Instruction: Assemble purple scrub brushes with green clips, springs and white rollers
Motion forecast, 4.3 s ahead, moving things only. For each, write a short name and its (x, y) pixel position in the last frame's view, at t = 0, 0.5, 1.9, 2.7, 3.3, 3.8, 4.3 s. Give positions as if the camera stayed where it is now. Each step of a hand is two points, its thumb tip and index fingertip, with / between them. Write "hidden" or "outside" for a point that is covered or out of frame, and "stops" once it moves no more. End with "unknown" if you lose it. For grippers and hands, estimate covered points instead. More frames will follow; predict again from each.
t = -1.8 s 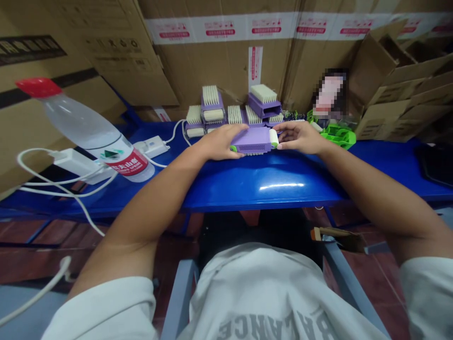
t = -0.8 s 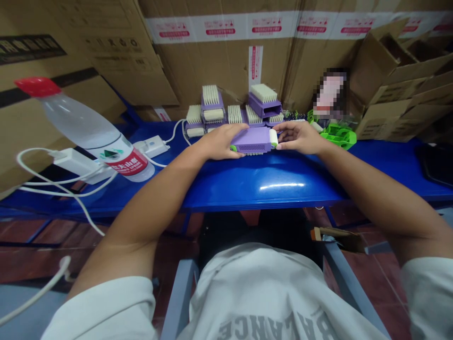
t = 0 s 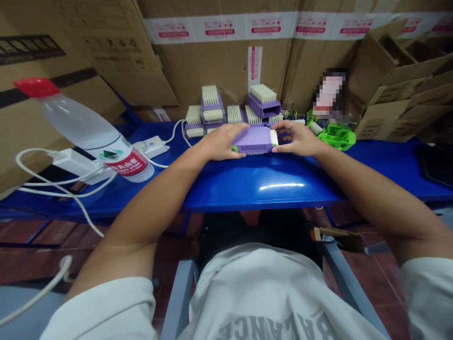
purple scrub brush with white roller: (254, 140) (255, 142) (255, 141) (254, 140) (254, 138) (254, 135) (254, 129)
clear plastic cover: hidden hidden hidden (328, 122) (343, 101) (339, 95) hidden
left hand: (243, 155)/(249, 127) (243, 157)/(250, 128) (243, 155)/(249, 127) (241, 153)/(249, 127) (240, 152)/(249, 125) (240, 150)/(249, 123) (242, 148)/(247, 118)

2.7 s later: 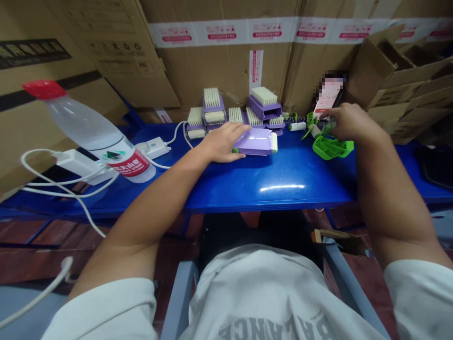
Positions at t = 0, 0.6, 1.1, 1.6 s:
purple scrub brush with white roller: (256, 142) (255, 140) (255, 137) (256, 131)
clear plastic cover: (328, 124) (344, 104) (339, 98) hidden
left hand: (242, 155)/(251, 129) (242, 153)/(250, 127) (241, 151)/(251, 125) (243, 149)/(248, 120)
right hand: (328, 129)/(320, 118) (332, 103)/(338, 88) (342, 91)/(350, 88) unknown

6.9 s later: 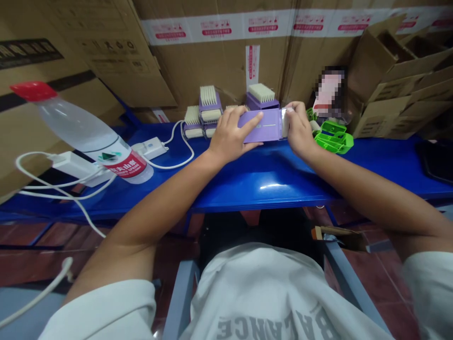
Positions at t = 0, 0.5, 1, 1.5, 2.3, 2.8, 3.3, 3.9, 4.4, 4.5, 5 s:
purple scrub brush with white roller: (260, 126) (248, 115) (261, 122) (243, 116) (241, 119) (244, 119) (242, 116) (255, 125) (242, 108) (231, 91) (138, 64)
clear plastic cover: (287, 123) (317, 101) (310, 105) (303, 109) (290, 118) (288, 118) (290, 117) (278, 125) (267, 104) (248, 81) (94, 21)
left hand: (261, 147)/(261, 113) (249, 138)/(244, 105) (259, 145)/(258, 111) (243, 136)/(240, 104) (243, 137)/(238, 109) (245, 136)/(241, 109) (242, 135)/(238, 106) (254, 142)/(253, 117) (240, 134)/(231, 97) (228, 122)/(206, 77) (163, 89)/(107, 66)
right hand: (287, 105)/(282, 112) (320, 78)/(313, 93) unknown

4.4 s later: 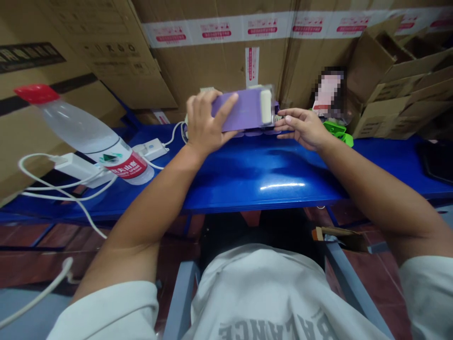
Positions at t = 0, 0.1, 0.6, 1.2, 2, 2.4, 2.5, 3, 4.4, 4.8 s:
purple scrub brush with white roller: (242, 110) (231, 92) (139, 66) (143, 71) (161, 69) (240, 102) (259, 124) (261, 125) (162, 78) (171, 89)
clear plastic cover: (267, 105) (248, 82) (96, 25) (111, 61) (138, 85) (207, 111) (231, 127) (231, 130) hidden hidden
left hand: (240, 135)/(231, 98) (228, 123)/(206, 79) (163, 91)/(108, 68) (174, 88)/(81, 50) (175, 92)/(121, 79) (230, 128)/(204, 96) (248, 146)/(231, 107) (248, 145)/(241, 108) (164, 101)/(158, 94) unknown
right hand: (280, 118)/(278, 115) (281, 117)/(280, 115) (282, 120)/(280, 120) (282, 121)/(280, 123) (283, 117)/(283, 119) (290, 101)/(278, 116) (287, 103)/(273, 119) (289, 111)/(278, 113) (302, 96)/(279, 122) (300, 97)/(278, 123)

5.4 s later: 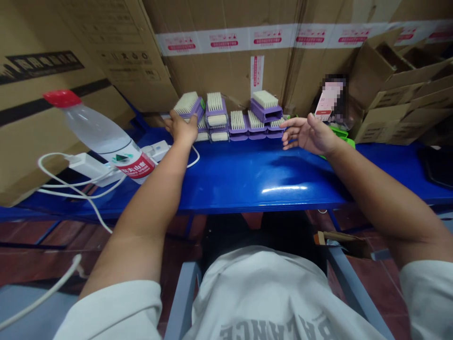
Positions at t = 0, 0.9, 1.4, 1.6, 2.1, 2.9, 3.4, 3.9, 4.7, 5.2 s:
purple scrub brush body: (266, 106) (266, 106) (266, 106) (266, 106) (261, 104) (267, 112) (261, 154) (260, 155) (253, 155) (252, 154)
left hand: (195, 114)/(178, 113) (214, 116)/(189, 105) (215, 123)/(188, 103) (212, 118)/(185, 101) (205, 108)/(184, 94) (203, 104)/(187, 91) (248, 160)/(249, 130) (244, 171)/(252, 142) (236, 167)/(247, 140) (234, 170)/(247, 140)
right hand: (304, 105)/(281, 128) (300, 107)/(279, 130) (297, 117)/(281, 127) (284, 121)/(289, 102) (255, 111)/(269, 82) (265, 127)/(268, 92) (264, 171)/(250, 138) (298, 113)/(301, 105) (299, 151)/(299, 135) (297, 148)/(297, 130)

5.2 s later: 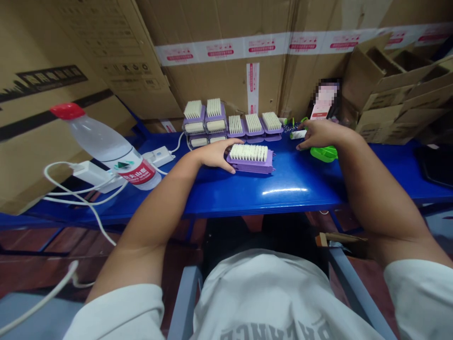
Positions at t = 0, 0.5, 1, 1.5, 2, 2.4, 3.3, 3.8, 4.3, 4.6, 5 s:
purple scrub brush body: (250, 158) (251, 157) (250, 157) (251, 157) (250, 157) (251, 157) (243, 179) (242, 183) (242, 183) (246, 182) (254, 176)
small black spiral brush with green end: (294, 126) (294, 124) (331, 100) (341, 99) (341, 99) (310, 119) hidden hidden hidden hidden hidden
left hand: (234, 173)/(245, 144) (236, 172)/(246, 143) (239, 170)/(246, 144) (239, 170)/(245, 143) (239, 170)/(245, 143) (238, 171)/(245, 143) (237, 150)/(246, 146) (234, 172)/(249, 162) (236, 180)/(252, 164) (236, 181)/(249, 163) (240, 175)/(245, 157)
right hand: (295, 150)/(295, 133) (296, 126)/(300, 108) (316, 101)/(322, 88) (335, 86)/(345, 79) (331, 87)/(334, 92) (303, 120)/(304, 118) (302, 151)/(303, 149) (296, 150)/(293, 145) (296, 153)/(297, 149) stops

